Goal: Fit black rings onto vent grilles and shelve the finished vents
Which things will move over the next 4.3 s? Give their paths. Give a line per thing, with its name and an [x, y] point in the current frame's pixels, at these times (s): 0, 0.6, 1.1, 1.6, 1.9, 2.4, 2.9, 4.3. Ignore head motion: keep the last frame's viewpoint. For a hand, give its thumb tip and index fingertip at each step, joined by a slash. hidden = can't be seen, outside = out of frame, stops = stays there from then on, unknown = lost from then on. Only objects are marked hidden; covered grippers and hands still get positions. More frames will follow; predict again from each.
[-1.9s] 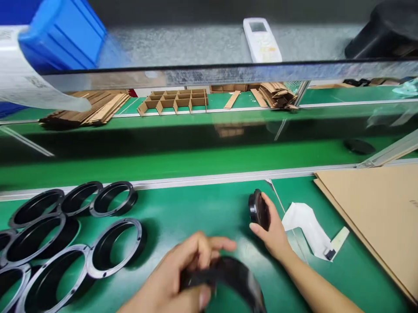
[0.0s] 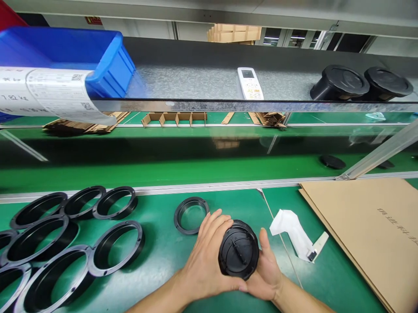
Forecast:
black round vent grille: [238, 250] [233, 239] [232, 239] [234, 244] [230, 237] [235, 248] [230, 237] [257, 232]
black plastic ring: [238, 251] [232, 240] [232, 239] [234, 244] [230, 238] [234, 249] [230, 238] [257, 233]
left hand: [247, 297]/[232, 223] [243, 269]/[226, 219] [243, 272]/[224, 218] [245, 282]/[223, 221] [242, 268]/[222, 220] [246, 290]/[225, 224] [242, 273]/[221, 219] [195, 228]/[189, 197]
right hand: [261, 230]/[227, 248] [242, 235]/[233, 238] [250, 237]/[239, 234] [254, 251]/[234, 240] [243, 239]/[232, 230] [252, 248]/[235, 236] [246, 239]/[237, 246] [281, 216]/[246, 214]

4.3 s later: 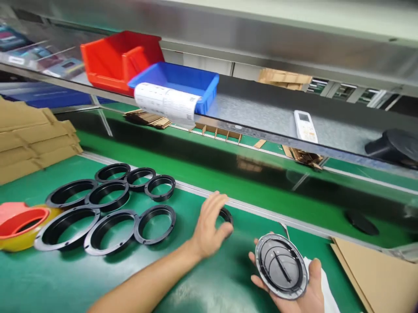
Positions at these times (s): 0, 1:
black round vent grille: [281, 265] [226, 238]
black plastic ring: [281, 266] [226, 240]
left hand: [231, 232]/[228, 203] [193, 187]/[202, 179]
right hand: [313, 259]/[272, 241] [215, 267]/[221, 222]

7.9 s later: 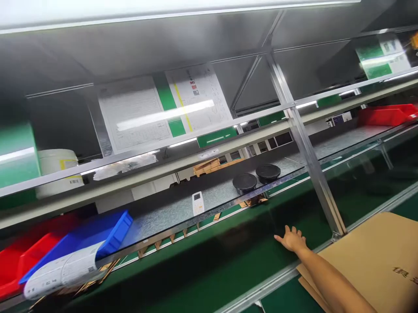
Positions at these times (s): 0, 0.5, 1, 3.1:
black round vent grille: [289, 239] [288, 245] [230, 306] outside
right hand: [278, 237]/[287, 228] [277, 245]/[285, 233] outside/[226, 269] outside

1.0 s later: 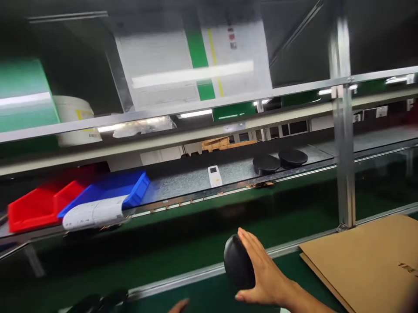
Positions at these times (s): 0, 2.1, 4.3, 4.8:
black round vent grille: [239, 263] [195, 307] hidden hidden
left hand: [197, 271]/[196, 266] [189, 276]/[207, 276] unknown
right hand: [238, 303]/[237, 236] [215, 272]/[222, 303] [267, 162]/[271, 162] [267, 160]/[271, 161]

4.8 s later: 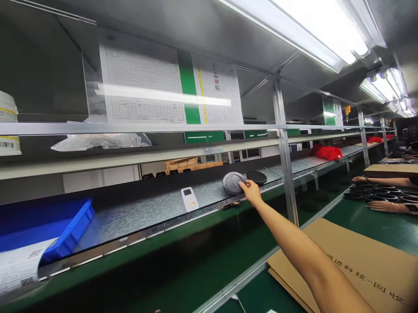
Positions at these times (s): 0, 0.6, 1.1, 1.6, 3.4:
right hand: [241, 181]/[243, 182] [221, 295]/[232, 298] outside outside outside

